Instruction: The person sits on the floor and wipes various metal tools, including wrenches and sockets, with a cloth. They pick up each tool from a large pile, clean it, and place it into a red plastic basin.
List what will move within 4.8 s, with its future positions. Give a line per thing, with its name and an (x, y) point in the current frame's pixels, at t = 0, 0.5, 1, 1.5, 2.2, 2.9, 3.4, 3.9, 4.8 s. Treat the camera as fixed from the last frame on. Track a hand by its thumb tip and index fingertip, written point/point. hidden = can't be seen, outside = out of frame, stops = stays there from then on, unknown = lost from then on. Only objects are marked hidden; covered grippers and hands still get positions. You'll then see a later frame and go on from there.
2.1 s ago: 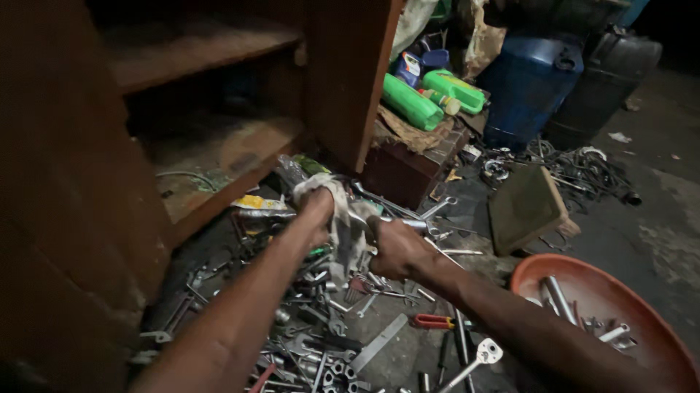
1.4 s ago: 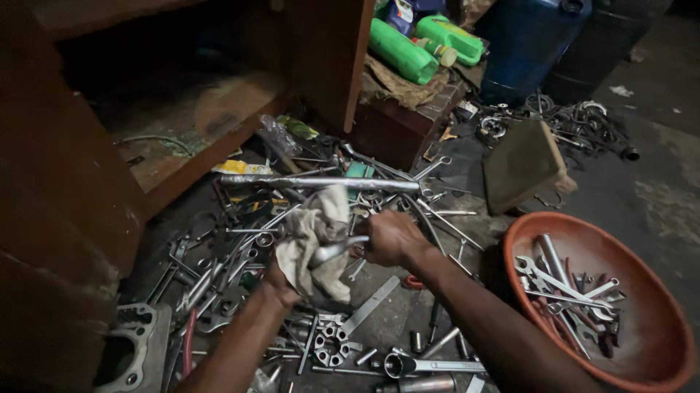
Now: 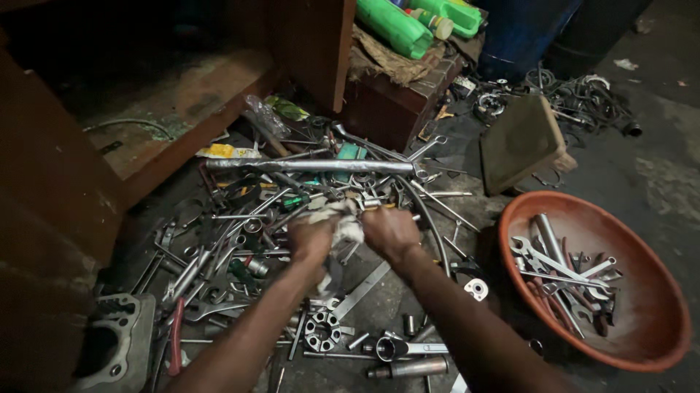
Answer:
stained white cloth with dark stars: (334, 224) (313, 253) (325, 241) (330, 232) (319, 236) (276, 246) (249, 229) (244, 228) (286, 243)
chrome ratchet wrench: (359, 226) (324, 244) (346, 232) (364, 233) (362, 245) hidden hidden hidden hidden
left hand: (340, 217)/(334, 220) (305, 223)/(328, 229) (319, 217)/(337, 221) (325, 231)/(339, 220) (314, 231)/(319, 223) (256, 220)/(283, 215) (235, 200)/(255, 197) (223, 206)/(240, 205) (300, 209)/(304, 218)
right hand: (374, 220)/(378, 231) (351, 226)/(352, 228) (380, 230)/(384, 232) (394, 230)/(397, 230) (393, 241)/(390, 231) (529, 209)/(525, 213) (364, 248)/(364, 238) (350, 249)/(350, 247) (327, 230)/(339, 217)

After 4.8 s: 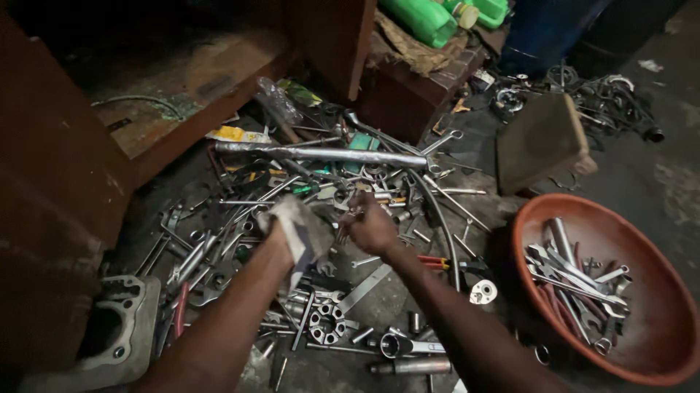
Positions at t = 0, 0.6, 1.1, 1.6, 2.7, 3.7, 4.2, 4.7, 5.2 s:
stained white cloth with dark stars: (300, 231) (297, 218) (323, 261) (328, 259) (330, 260) (281, 226) (270, 235) (275, 236) (296, 242)
small thin steel spanner: (346, 226) (353, 234) (362, 231) (370, 228) (422, 200) hidden hidden hidden hidden
small open-ended spanner: (366, 261) (366, 261) (366, 261) (366, 261) (366, 261) (366, 261) (369, 246) (375, 234) (330, 214)
left hand: (317, 198)/(320, 207) (288, 166)/(293, 175) (320, 209)/(323, 220) (329, 222)/(342, 232) (322, 234)/(330, 245) (251, 199)/(277, 202) (249, 199)/(275, 203) (251, 200)/(281, 206) (293, 203)/(312, 217)
right hand: (342, 221)/(355, 209) (360, 248)/(360, 231) (339, 252)/(359, 211) (371, 231)/(377, 231) (452, 192)/(442, 201) (397, 251)/(387, 243) (385, 253)/(386, 253) (382, 253)/(387, 247) (349, 238)/(346, 239)

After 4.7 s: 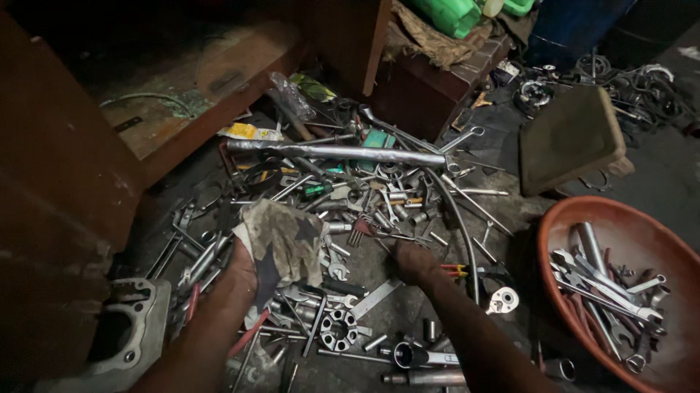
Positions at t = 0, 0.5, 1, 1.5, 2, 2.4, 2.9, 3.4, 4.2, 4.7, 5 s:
stained white cloth with dark stars: (281, 245) (303, 252) (319, 226) (293, 214) (326, 214) (335, 234) (342, 259) (339, 249) (342, 259) (318, 233) (324, 249)
small open-ended spanner: (386, 248) (343, 225) (335, 230) (317, 231) (329, 235) (355, 217) (375, 216) (362, 218) (360, 233) (344, 246) (345, 249)
left hand: (256, 206)/(287, 213) (299, 210)/(320, 225) (320, 202)/(337, 208) (298, 192)/(310, 191) (314, 191)/(337, 198) (351, 216)/(357, 226) (328, 232)/(337, 225) (321, 228)/(336, 221) (340, 242)/(350, 232) (328, 240)/(334, 229) (324, 224)/(329, 221)
right hand: (394, 260)/(400, 253) (359, 246)/(355, 247) (334, 242)/(338, 250) (323, 233)/(328, 236) (331, 238)/(344, 237) (355, 216)/(348, 219) (397, 200)/(395, 206) (387, 209)/(384, 212) (372, 212)/(364, 220) (335, 245)/(344, 258) (345, 253)/(357, 252)

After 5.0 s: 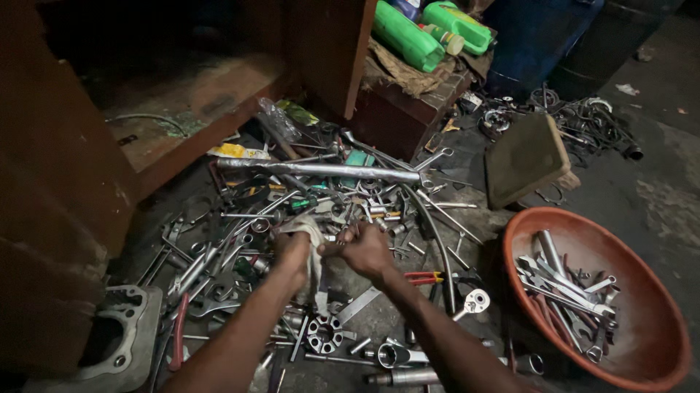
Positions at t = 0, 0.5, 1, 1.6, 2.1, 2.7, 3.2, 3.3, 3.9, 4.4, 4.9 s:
stained white cloth with dark stars: (311, 251) (329, 229) (326, 244) (303, 231) (274, 229) (291, 243) (295, 239) (300, 238) (324, 254) (324, 268) (319, 253)
small ring-ended spanner: hidden hidden hidden hidden hidden hidden hidden (382, 218) (342, 242) (342, 236) (352, 233)
left hand: (310, 227)/(315, 225) (334, 227)/(339, 215) (331, 240)/(335, 227) (299, 203)/(313, 211) (248, 205)/(282, 200) (251, 211)/(292, 209) (269, 207)/(301, 210) (285, 206)/(314, 211) (322, 239)/(337, 238) (316, 231)/(332, 234) (308, 233)/(328, 234)
right hand: (331, 249)/(342, 249) (339, 257)/(343, 252) (348, 266)/(347, 261) (368, 253)/(373, 240) (521, 250)/(537, 246) (404, 227)/(402, 219) (388, 227)/(398, 225) (378, 225)/(388, 227) (336, 249)/(335, 245) (347, 238)/(355, 239) (364, 233)/(367, 241)

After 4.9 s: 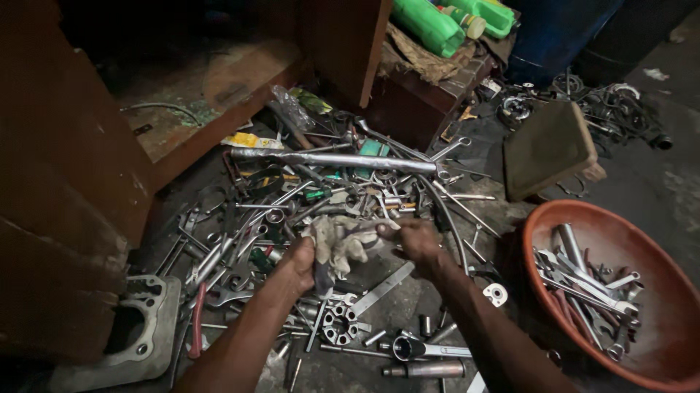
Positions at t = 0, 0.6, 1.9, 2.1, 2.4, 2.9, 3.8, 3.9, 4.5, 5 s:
stained white cloth with dark stars: (337, 247) (325, 260) (329, 224) (339, 215) (312, 229) (286, 214) (292, 231) (289, 230) (364, 227) (375, 272)
small ring-ended spanner: (370, 227) (335, 244) (356, 222) (363, 231) (355, 232) hidden hidden hidden hidden hidden
flat-handled tool with round holed head: (369, 300) (369, 300) (369, 300) (369, 300) (369, 300) (369, 300) (379, 292) (350, 293) (374, 199) (387, 231)
left hand: (325, 227)/(345, 228) (329, 237)/(336, 231) (309, 202)/(340, 202) (351, 213)/(359, 219) (275, 197)/(305, 191) (261, 186)/(288, 181) (268, 194)/(292, 194) (262, 193)/(285, 191) (370, 205)/(375, 214) (391, 228)/(398, 238)
right hand: (382, 228)/(386, 236) (334, 263)/(336, 240) (368, 221)/(355, 236) (363, 227)/(359, 244) (353, 242)/(360, 237) (560, 223)/(548, 224) (349, 326)/(337, 302) (354, 315)/(345, 283) (388, 182)/(371, 173) (418, 181)/(413, 177)

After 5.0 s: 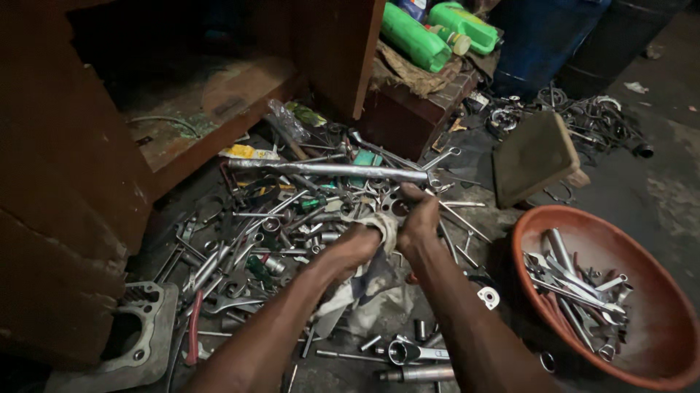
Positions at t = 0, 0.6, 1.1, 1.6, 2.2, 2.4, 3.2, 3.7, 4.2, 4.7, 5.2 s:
stained white cloth with dark stars: (366, 273) (348, 291) (350, 272) (343, 302) (327, 183) (325, 253) (327, 225) (325, 283) (323, 235) (317, 253) (333, 251)
flat-handled tool with round holed head: (377, 235) (404, 227) (407, 215) (422, 229) (343, 227) (366, 236) (355, 230) (376, 244) (363, 236) (340, 237) (361, 236)
left hand: (381, 230)/(388, 240) (363, 263)/(368, 272) (350, 250)/(359, 268) (347, 259)/(358, 267) (318, 203)/(326, 195) (330, 243)/(333, 242) (327, 202)/(316, 195) (354, 252)/(356, 268) (310, 204)/(331, 202) (295, 205)/(317, 207) (303, 214)/(326, 209)
right hand: (404, 185)/(399, 181) (457, 178)/(446, 181) (480, 163)/(441, 165) (411, 213)/(409, 218) (344, 256)/(349, 244) (390, 237)/(389, 239) (356, 246)/(375, 248) (377, 237)/(379, 231) (375, 235)/(385, 240) (355, 242)/(357, 248) (381, 246)/(384, 245)

